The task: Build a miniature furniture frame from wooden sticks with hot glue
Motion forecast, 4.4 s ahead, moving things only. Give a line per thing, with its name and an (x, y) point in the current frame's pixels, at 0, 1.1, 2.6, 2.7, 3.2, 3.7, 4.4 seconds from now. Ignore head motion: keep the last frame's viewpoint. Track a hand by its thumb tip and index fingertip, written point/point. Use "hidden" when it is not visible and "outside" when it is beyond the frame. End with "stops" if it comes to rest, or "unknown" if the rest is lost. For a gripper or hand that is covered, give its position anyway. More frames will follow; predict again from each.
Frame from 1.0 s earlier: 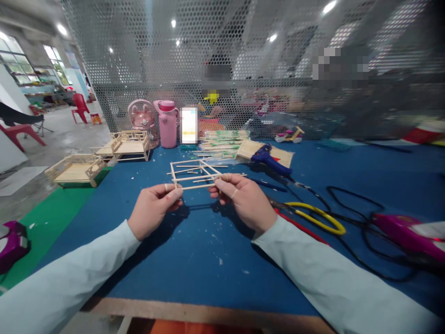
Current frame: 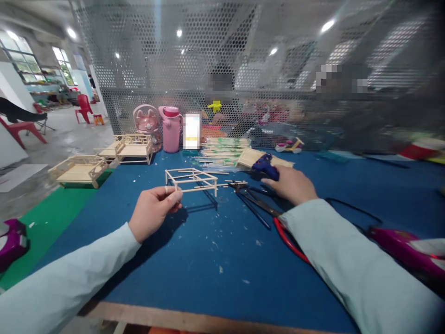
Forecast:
wooden stick frame: (191, 181) (187, 177) (202, 182) (205, 183) (211, 190) (213, 193) (201, 179)
blue hot glue gun: (266, 167) (267, 180) (267, 167) stops
left hand: (188, 192)/(184, 196) (185, 190)/(182, 193) (189, 192)/(185, 200) (189, 194)/(187, 200) (189, 199)/(186, 203) (191, 201)/(187, 206) (188, 192)/(183, 198)
right hand: (261, 180)/(267, 170) (262, 191)/(256, 199) (236, 196)/(236, 183) (233, 197)/(234, 182) (222, 212)/(221, 201) (228, 213)/(221, 208) (262, 164)/(272, 176)

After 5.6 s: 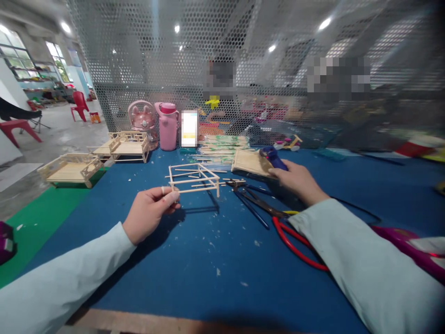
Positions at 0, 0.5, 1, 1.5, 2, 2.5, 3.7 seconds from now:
wooden stick frame: (194, 178) (191, 178) (183, 174) (183, 174) (183, 174) (182, 173) (185, 174)
blue hot glue gun: hidden (292, 160) (250, 189) (246, 191) (246, 191) (246, 191) (253, 197)
left hand: (186, 192)/(181, 198) (186, 191)/(182, 197) (176, 191)/(177, 196) (176, 191)/(177, 197) (177, 191)/(178, 196) (178, 189)/(178, 193) (180, 184)/(177, 194)

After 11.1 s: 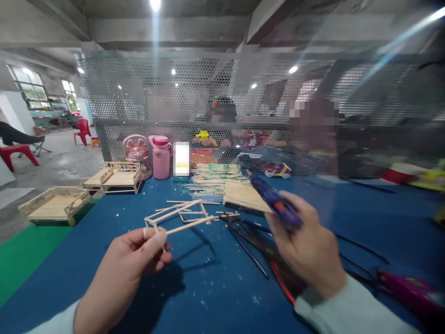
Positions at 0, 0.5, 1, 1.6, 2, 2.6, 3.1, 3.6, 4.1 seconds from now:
wooden stick frame: (179, 219) (193, 222) (203, 235) (196, 229) (196, 230) (193, 226) (194, 229) (176, 229) (178, 232)
blue hot glue gun: (275, 201) (243, 191) (247, 195) stops
left hand: (171, 229)/(169, 242) (186, 239)/(182, 254) (187, 249)/(183, 261) (185, 249)/(181, 261) (186, 249)/(182, 260) (184, 247)/(184, 258) (191, 257)/(193, 261) (204, 263)/(208, 275) unknown
right hand: (267, 215)/(274, 194) (251, 212)/(241, 200) (225, 231)/(217, 219) (226, 234)/(226, 222) (212, 261)/(213, 246) (218, 222)/(218, 213) (185, 255)/(177, 269) (186, 253)/(178, 261) (192, 262)/(191, 272)

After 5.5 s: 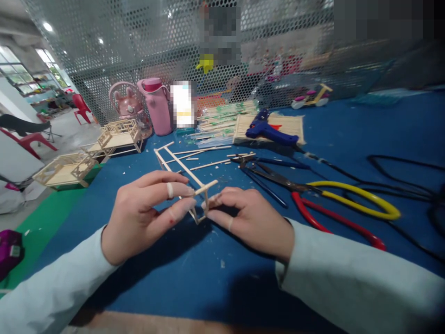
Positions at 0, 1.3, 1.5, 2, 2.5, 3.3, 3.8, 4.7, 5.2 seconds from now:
left hand: (189, 198)/(193, 196) (188, 195)/(194, 191) (188, 196)/(193, 192) (188, 196)/(195, 192) (189, 197)/(197, 194) (190, 196)/(199, 195) (195, 200)/(202, 196) (194, 201)/(205, 191) (180, 205)/(179, 198)

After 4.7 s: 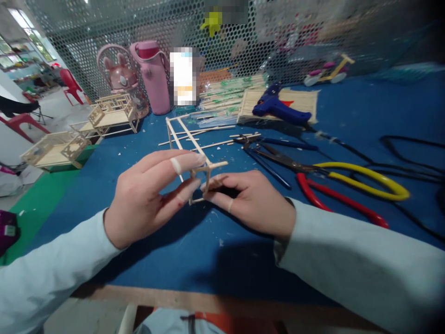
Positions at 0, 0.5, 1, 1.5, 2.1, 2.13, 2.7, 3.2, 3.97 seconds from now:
wooden stick frame: (193, 161) (179, 162) (200, 172) (199, 181) (198, 182) (198, 182) (199, 182) (199, 181) (201, 177)
left hand: (195, 181)/(208, 169) (180, 185)/(179, 177) (168, 187)/(170, 187) (177, 218)/(180, 196) (176, 197)/(177, 197) (177, 196)/(177, 197) (179, 196)/(176, 207) (167, 176)/(175, 192) (196, 204)/(194, 203)
right hand: (207, 193)/(200, 195) (210, 184)/(202, 188) (223, 187)/(217, 192) (218, 200)/(212, 210) (218, 202)/(212, 211) (217, 202)/(213, 212) (216, 202)/(212, 212) (215, 202)/(211, 212) (212, 213)/(202, 187)

